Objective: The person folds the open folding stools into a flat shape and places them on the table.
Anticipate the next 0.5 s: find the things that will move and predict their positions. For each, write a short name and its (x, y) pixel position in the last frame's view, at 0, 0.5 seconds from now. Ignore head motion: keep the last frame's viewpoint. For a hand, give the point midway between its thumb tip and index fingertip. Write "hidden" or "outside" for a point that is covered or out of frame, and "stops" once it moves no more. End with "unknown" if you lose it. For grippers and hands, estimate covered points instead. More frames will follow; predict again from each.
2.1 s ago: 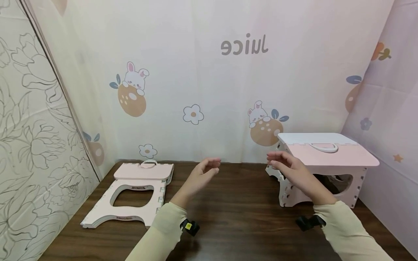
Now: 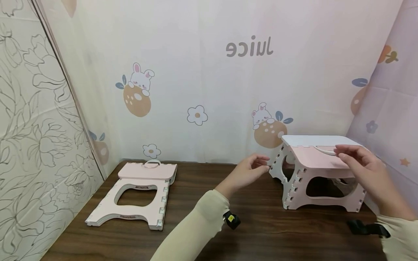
left hand: (278, 164) (295, 167)
right hand: (345, 152) (371, 151)

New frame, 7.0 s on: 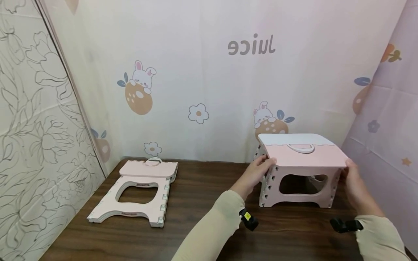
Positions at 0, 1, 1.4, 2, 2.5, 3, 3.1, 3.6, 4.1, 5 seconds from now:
pink and light blue folding stool: (300, 166) (290, 166) (287, 165) (283, 166) (277, 166) (271, 165) (270, 165) (265, 165) (261, 165) (254, 165)
left hand: (281, 158) (272, 158) (268, 158) (263, 157) (256, 157) (250, 157) (249, 157) (243, 156) (238, 156) (231, 157)

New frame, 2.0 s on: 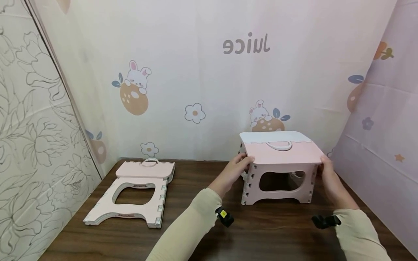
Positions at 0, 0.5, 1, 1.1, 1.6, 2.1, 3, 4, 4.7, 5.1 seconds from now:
pink and light blue folding stool: (279, 164) (273, 164) (268, 164) (266, 164) (261, 164) (257, 164) (251, 164) (241, 165) (234, 164) (231, 164)
left hand: (259, 156) (252, 156) (247, 155) (246, 155) (240, 155) (235, 155) (227, 156) (216, 157) (210, 158) (206, 157)
right hand: (326, 153) (319, 153) (313, 153) (312, 153) (307, 153) (303, 152) (294, 153) (283, 153) (277, 154) (273, 155)

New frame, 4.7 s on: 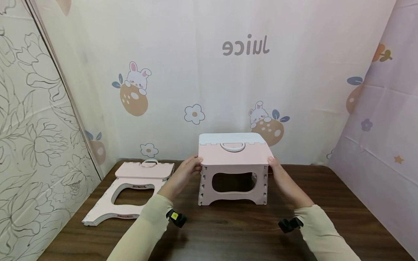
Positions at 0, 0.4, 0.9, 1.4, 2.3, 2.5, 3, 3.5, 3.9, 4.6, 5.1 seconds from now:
pink and light blue folding stool: (233, 165) (230, 165) (225, 166) stops
left hand: (209, 158) (205, 158) (201, 158) (197, 158) (197, 157) (196, 158) (195, 161) (197, 171) (201, 178) (203, 182) (203, 182)
right hand: (276, 155) (272, 156) (267, 157) (263, 157) (261, 159) (262, 158) (263, 161) (258, 175) (256, 180) (254, 183) (254, 184)

